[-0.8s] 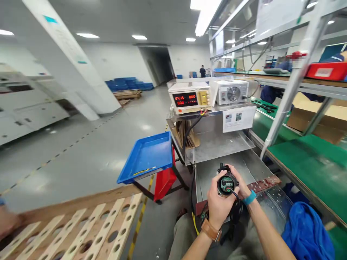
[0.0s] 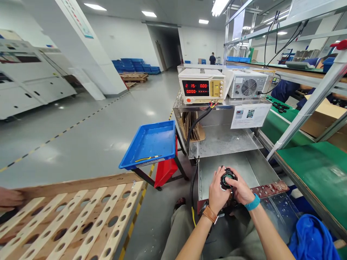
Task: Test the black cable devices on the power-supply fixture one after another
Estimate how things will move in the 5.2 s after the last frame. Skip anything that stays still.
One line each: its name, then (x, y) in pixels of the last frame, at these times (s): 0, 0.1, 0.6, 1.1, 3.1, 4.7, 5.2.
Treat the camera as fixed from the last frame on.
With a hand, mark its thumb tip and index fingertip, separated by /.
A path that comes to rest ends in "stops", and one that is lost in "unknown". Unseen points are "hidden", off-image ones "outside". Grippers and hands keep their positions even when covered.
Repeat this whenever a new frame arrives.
left hand: (225, 186)/(227, 172) (225, 186)/(227, 172) (226, 186)/(227, 172) (229, 188)/(220, 171) (224, 184)/(223, 190) stops

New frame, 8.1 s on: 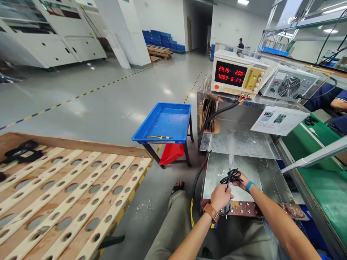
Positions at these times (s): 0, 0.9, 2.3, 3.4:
left hand: (230, 189)/(231, 195) (229, 188)/(230, 194) (229, 184)/(230, 188) (240, 189)/(241, 178)
right hand: (233, 175)/(233, 172) (233, 175)/(233, 173) (232, 174)/(232, 173) (242, 169)/(236, 177)

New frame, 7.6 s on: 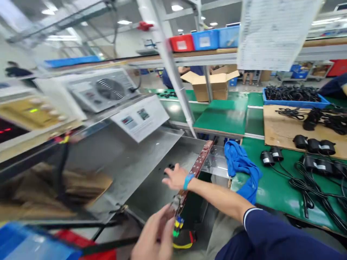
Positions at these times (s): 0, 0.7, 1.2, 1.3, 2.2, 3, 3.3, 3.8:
black cylindrical pump motor with cable: (267, 158) (272, 155) (183, 160) (155, 178) (142, 187) (136, 174) (146, 179) (159, 182)
small black pump head housing: (170, 169) (179, 163) (173, 169) (171, 169) (144, 182) (139, 173) (157, 178) hidden
left hand: (174, 223)/(173, 201) (273, 158)/(274, 158) (203, 170)/(181, 163) (178, 178)/(157, 177) (159, 193)/(147, 182) (189, 187)/(191, 185) (176, 196)/(178, 194) (163, 187)/(162, 188)
right hand: (162, 182)/(166, 171) (173, 170)/(174, 165) (175, 160)/(172, 162) unknown

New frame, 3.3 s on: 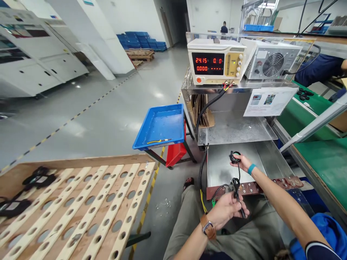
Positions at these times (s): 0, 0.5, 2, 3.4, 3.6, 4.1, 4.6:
black cylindrical pump motor with cable: (235, 157) (233, 163) (233, 163) (232, 165) (233, 164) (235, 159) (240, 160)
left hand: (243, 203)/(241, 198) (233, 171)/(231, 169) (234, 172)/(231, 172) (233, 172)/(230, 172) (233, 167)/(231, 170) (237, 164)/(233, 154) (242, 165)/(238, 157)
right hand: (234, 155)/(235, 155) (230, 165)/(231, 161) (230, 163)/(231, 161) unknown

